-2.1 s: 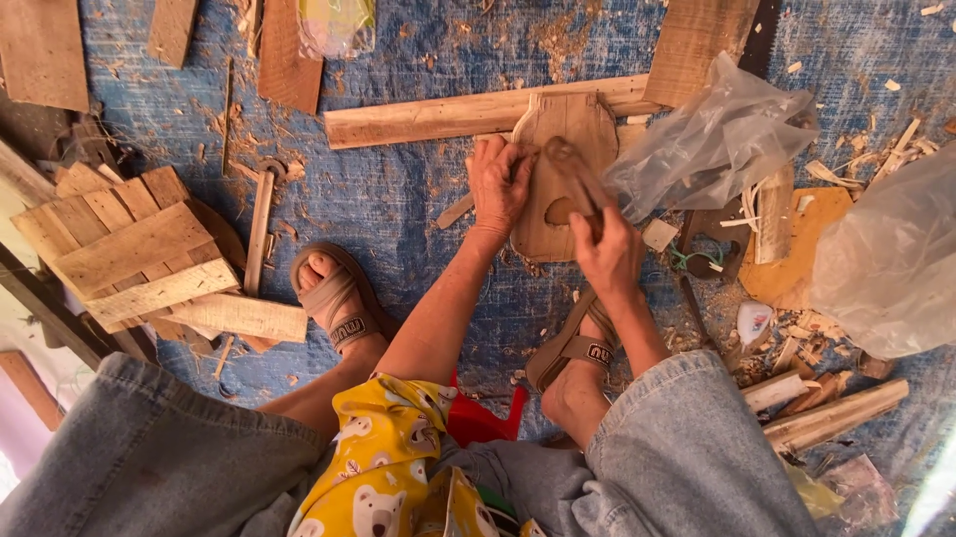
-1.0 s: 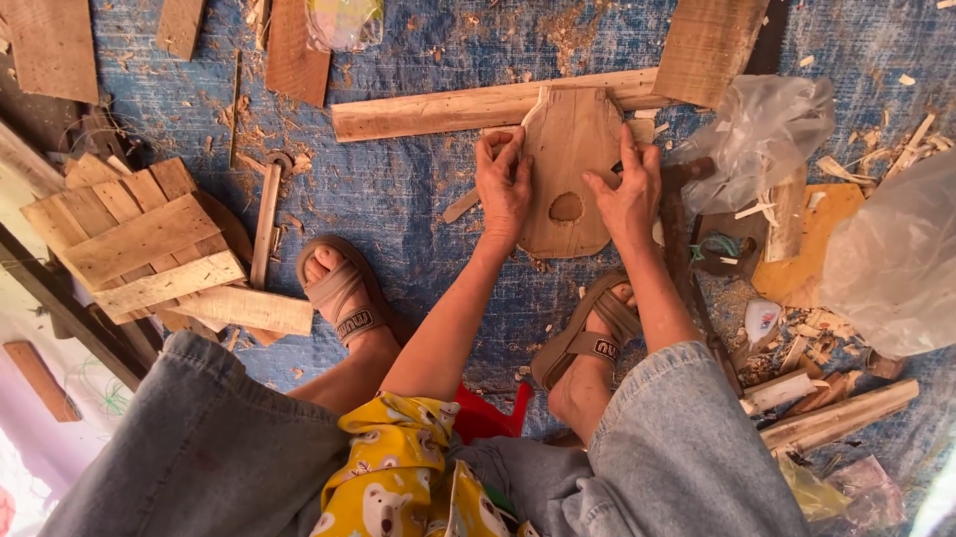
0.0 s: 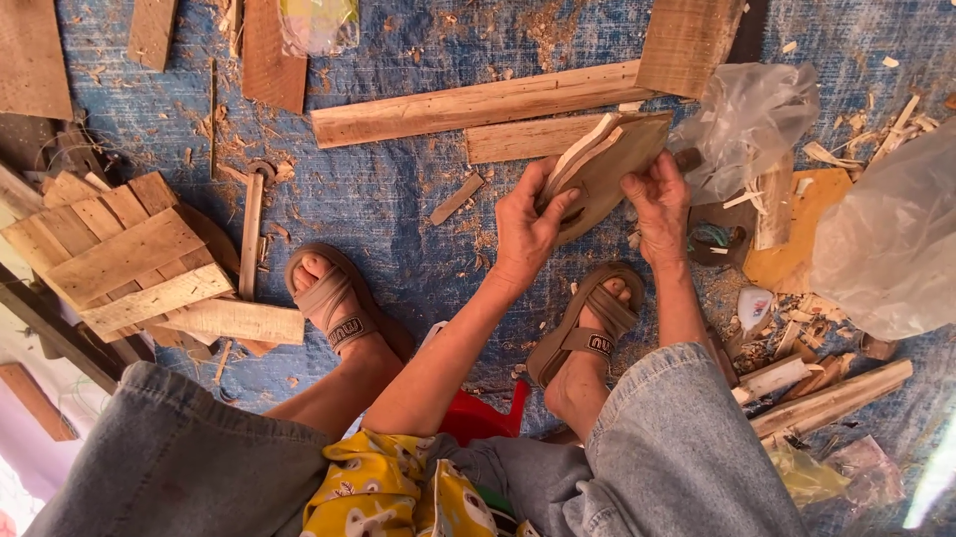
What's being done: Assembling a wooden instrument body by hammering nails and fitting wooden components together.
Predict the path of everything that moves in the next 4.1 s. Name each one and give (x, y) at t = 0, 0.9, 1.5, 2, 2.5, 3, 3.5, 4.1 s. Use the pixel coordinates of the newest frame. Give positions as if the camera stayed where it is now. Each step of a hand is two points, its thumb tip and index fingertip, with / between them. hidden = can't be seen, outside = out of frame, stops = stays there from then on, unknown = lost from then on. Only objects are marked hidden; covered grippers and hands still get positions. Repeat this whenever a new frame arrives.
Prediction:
wooden instrument body: (600, 172) (558, 174) (554, 173) (553, 174) (556, 173) (553, 172) (553, 175) (601, 186)
left hand: (579, 194)/(568, 166) (526, 153)/(519, 127) (512, 162)/(510, 121) (517, 154)/(509, 119) (524, 154)/(518, 121) (499, 120)/(492, 133) (513, 118)/(510, 127) (519, 118)/(515, 128)
right hand: (621, 171)/(648, 133) (591, 162)/(606, 159) (586, 160)/(606, 159) (584, 163)/(607, 150) (582, 160)/(615, 151) (581, 160)/(612, 155) (584, 174)/(601, 170) (595, 224)/(587, 247)

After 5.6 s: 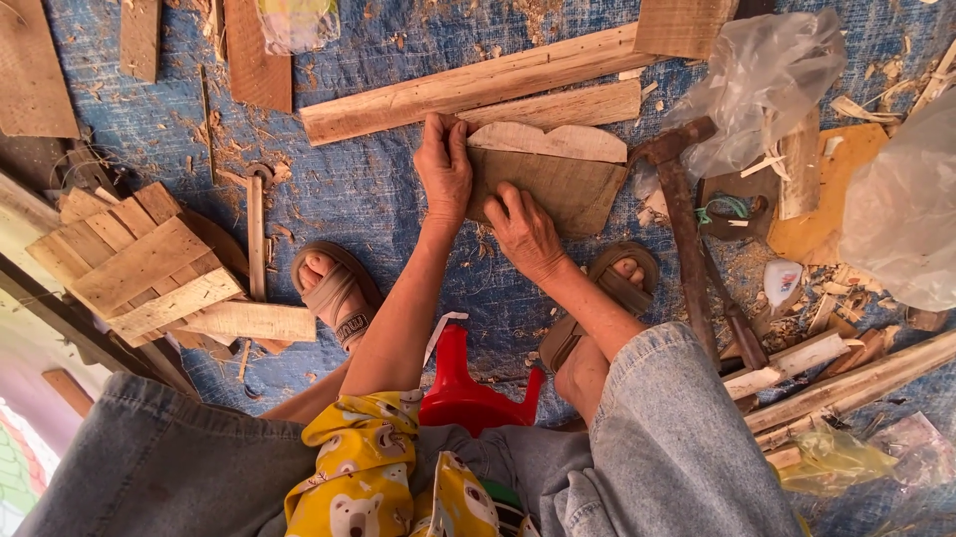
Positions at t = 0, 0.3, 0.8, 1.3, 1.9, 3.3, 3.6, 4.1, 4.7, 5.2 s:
rusty hammer: (677, 191) (677, 191) (677, 191) (677, 191) (677, 191) (677, 191) (677, 191) (681, 190) (653, 183) (568, 164)
left hand: (461, 122)/(465, 129) (466, 112)/(468, 119) (462, 98)/(465, 105) (440, 125)/(446, 134) (509, 117)/(511, 103) (516, 124)/(514, 125) (517, 131)/(510, 132) stops
right hand: (495, 211)/(494, 207) (500, 217)/(502, 148) (504, 215)/(522, 118) (512, 211)/(519, 123) (511, 206)/(532, 121) (508, 210)/(531, 122) (509, 212)/(533, 123) (658, 203)/(696, 179) (618, 193)/(629, 192) (545, 167)/(555, 132)

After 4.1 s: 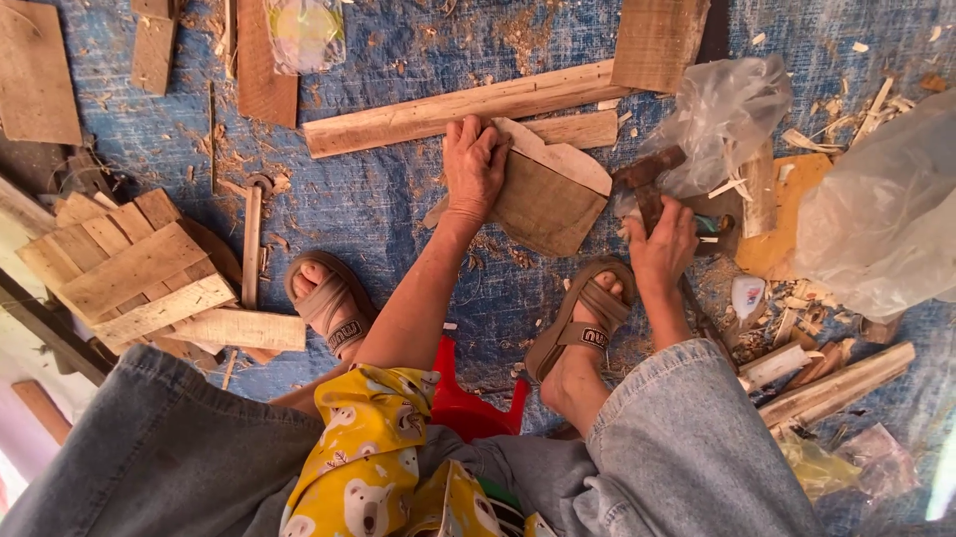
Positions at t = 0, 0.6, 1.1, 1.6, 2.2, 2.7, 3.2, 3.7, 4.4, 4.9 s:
wooden instrument body: (544, 188) (536, 188) (524, 187) (523, 189) (524, 188) (525, 187) (524, 187) (523, 185) (528, 184) (538, 183)
rusty hammer: (651, 206) (624, 196) (548, 174) (544, 175) (566, 186) (569, 172) (545, 167) (552, 165) (590, 174) (612, 210)
right hand: (632, 218)/(665, 196) (595, 204)/(605, 204) (528, 176)/(537, 146) (521, 177)/(530, 152) (548, 183)/(557, 158) (549, 178)/(556, 162) (531, 174)/(540, 144) (535, 173)/(541, 153) (571, 176)/(582, 155) (589, 214)/(616, 184)

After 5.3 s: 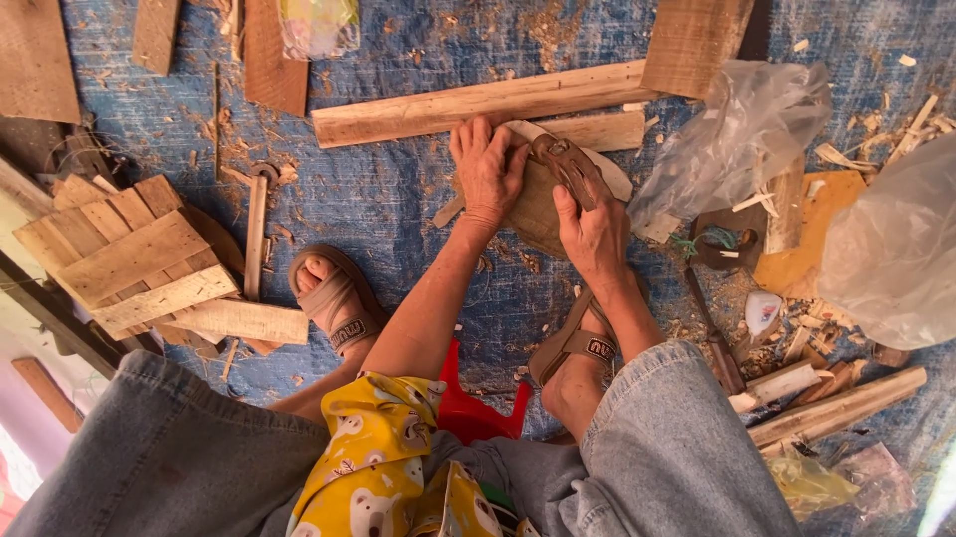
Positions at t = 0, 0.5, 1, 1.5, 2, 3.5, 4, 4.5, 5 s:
left hand: (526, 149)/(507, 150) (530, 148)/(510, 152) (526, 145)/(519, 138) (526, 147)/(518, 148) (526, 144)/(519, 144) stops
right hand: (559, 183)/(570, 159) (558, 175)/(567, 150) (564, 188)/(580, 162) (553, 182)/(561, 165) (555, 167)/(562, 158) (557, 178)/(574, 154) (546, 170)/(551, 144) (555, 179)/(565, 152) (558, 180)/(569, 157)

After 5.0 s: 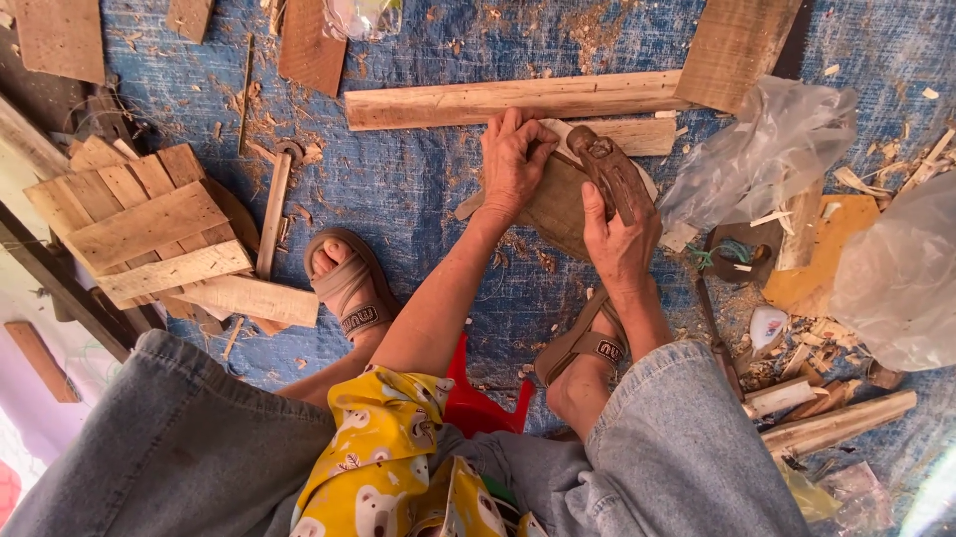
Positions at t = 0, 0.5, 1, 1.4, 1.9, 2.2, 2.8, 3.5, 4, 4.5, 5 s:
rusty hammer: (611, 179) (610, 173) (604, 171) (590, 169) (600, 179) (591, 171) (586, 174) (672, 249) (639, 229) (585, 192) (607, 196)
left hand: (557, 144)/(553, 143) (558, 144)/(554, 143) (557, 142)/(550, 145) (553, 145)/(545, 148) (556, 145)/(549, 146) (555, 147)/(546, 147) (546, 144)/(546, 146) (545, 126)/(554, 108) (530, 128)/(531, 120) stops
right hand: (589, 181)/(602, 160) (590, 171)/(600, 149) (584, 173)/(593, 155) (569, 176)/(583, 155) (584, 181)/(596, 159) (576, 174)/(587, 153) (572, 179)/(581, 158) (648, 247)/(672, 231) (619, 238)/(630, 206) (581, 189)/(570, 169) (591, 205)/(601, 180)

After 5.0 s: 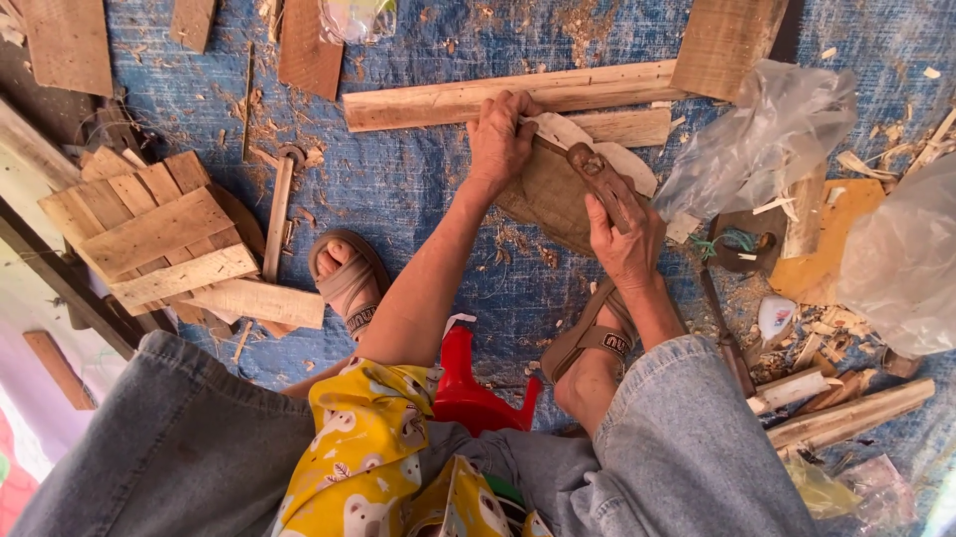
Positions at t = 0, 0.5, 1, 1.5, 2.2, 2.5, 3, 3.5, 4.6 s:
rusty hammer: (606, 189) (618, 192) (606, 181) (600, 178) (626, 198) (620, 200) (622, 204) (606, 190) (622, 199)
left hand: (529, 129)/(536, 119) (555, 153)/(543, 113) (555, 148)/(544, 117) (537, 137)/(547, 109) (545, 151)/(549, 114) (559, 155)/(548, 119) (562, 152)/(548, 117) (540, 137)/(550, 119) (561, 157)/(551, 117)
right hand: (591, 199)/(600, 173) (597, 198)/(603, 178) (588, 187)/(596, 172) (584, 180)/(590, 165) (604, 195)/(614, 169) (598, 201)/(608, 183) (602, 207)/(611, 192) (590, 196)/(596, 176) (605, 202)/(614, 187)

